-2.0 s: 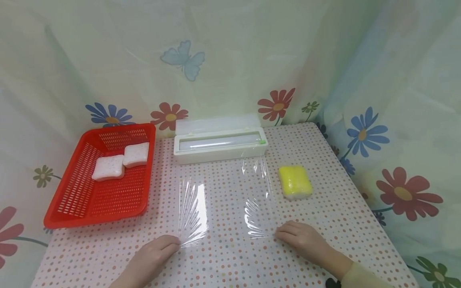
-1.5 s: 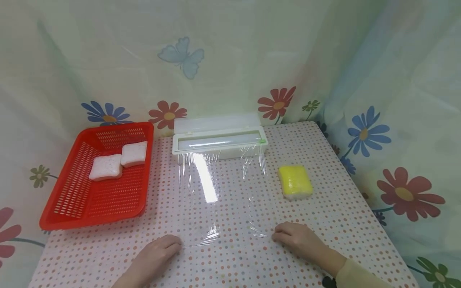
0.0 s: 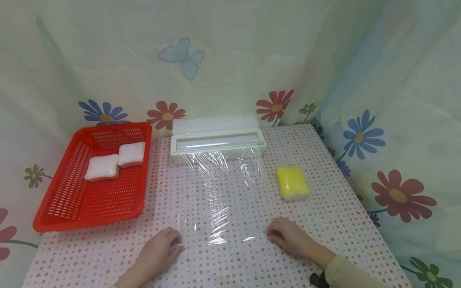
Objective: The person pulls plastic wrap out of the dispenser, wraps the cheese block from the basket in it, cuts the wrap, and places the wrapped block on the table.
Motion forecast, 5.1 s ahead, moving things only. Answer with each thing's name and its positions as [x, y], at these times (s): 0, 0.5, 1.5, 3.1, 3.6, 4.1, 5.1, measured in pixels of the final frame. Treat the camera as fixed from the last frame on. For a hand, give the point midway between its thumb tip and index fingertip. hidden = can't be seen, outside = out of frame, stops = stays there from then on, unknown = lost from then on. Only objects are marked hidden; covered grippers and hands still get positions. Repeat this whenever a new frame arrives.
white cheese block with a browned underside: [102, 167] [102, 167] [102, 167] [107, 164] [105, 164] [131, 160] [187, 151]
left hand: [194, 247] [183, 233] [117, 147] [123, 165] [118, 164] unknown

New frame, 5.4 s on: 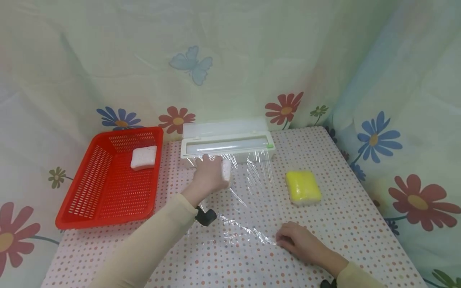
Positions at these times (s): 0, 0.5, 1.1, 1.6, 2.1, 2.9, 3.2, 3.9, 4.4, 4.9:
white cheese block with a browned underside: [217, 171] [231, 192] [232, 198] stops
clear plastic wrap sheet: [232, 200] [232, 200] [232, 200] [232, 200] [232, 201] [231, 201] [232, 199] [232, 191] stops
left hand: [233, 172] [247, 194] [248, 200] [251, 199] [243, 199] [206, 240] [205, 236] [204, 212] [205, 200] [207, 200]
right hand: [286, 243] [286, 243] [286, 243] [286, 242] [286, 242] [285, 242] [285, 238] [286, 214] [283, 196] [280, 193]

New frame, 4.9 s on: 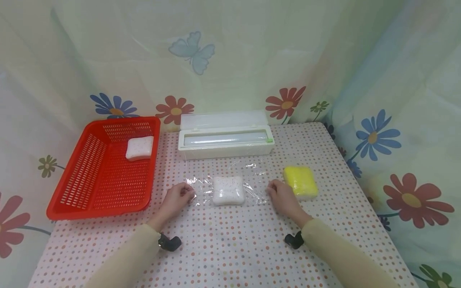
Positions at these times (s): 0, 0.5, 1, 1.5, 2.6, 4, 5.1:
white cheese block with a browned underside: [228, 190] [228, 190] [228, 190] [228, 190] [228, 186] [227, 160] [227, 160]
clear plastic wrap sheet: [229, 182] [229, 183] [228, 183] [229, 184] [228, 180] [227, 160] [227, 160]
left hand: [204, 193] [207, 196] [207, 197] [207, 199] [228, 193] [223, 153] [218, 161]
right hand: [277, 188] [275, 191] [275, 191] [273, 193] [247, 193] [249, 151] [254, 157]

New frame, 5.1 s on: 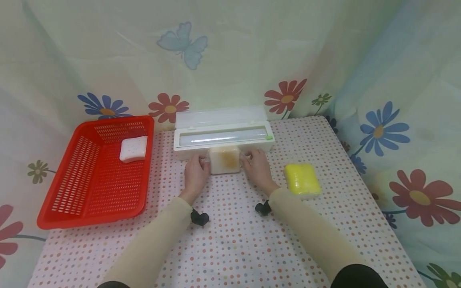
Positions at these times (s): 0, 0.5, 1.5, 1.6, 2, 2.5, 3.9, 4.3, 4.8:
left hand: [216, 160] [223, 161] [193, 143] stops
right hand: [253, 155] [251, 156] [250, 156] [250, 156] [250, 156] [250, 156] [279, 138] stops

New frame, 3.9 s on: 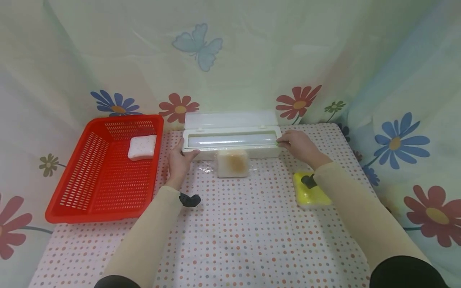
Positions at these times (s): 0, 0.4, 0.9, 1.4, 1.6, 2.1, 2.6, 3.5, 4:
green slide cutter: [279, 143] [278, 143] [276, 143] [275, 143] [274, 143] [271, 144] [249, 145] [233, 146] [223, 147]
right hand: [289, 144] [289, 144] [287, 144] [285, 145] [284, 145] [281, 145] [259, 146] [241, 147] [231, 147]

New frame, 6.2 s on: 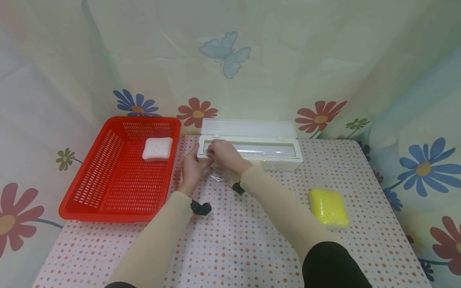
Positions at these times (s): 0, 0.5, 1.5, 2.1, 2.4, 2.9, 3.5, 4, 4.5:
clear plastic wrap sheet: [225, 174] [225, 174] [225, 174] [225, 174] [225, 174] [225, 174] [246, 175] stops
left hand: [217, 150] [215, 150] [212, 151] [217, 151] [218, 151] [220, 161] [237, 171] [240, 167] [244, 164]
right hand: [218, 154] [216, 154] [211, 153] [243, 145] [290, 156] [288, 164] [280, 170] [275, 168] [274, 165]

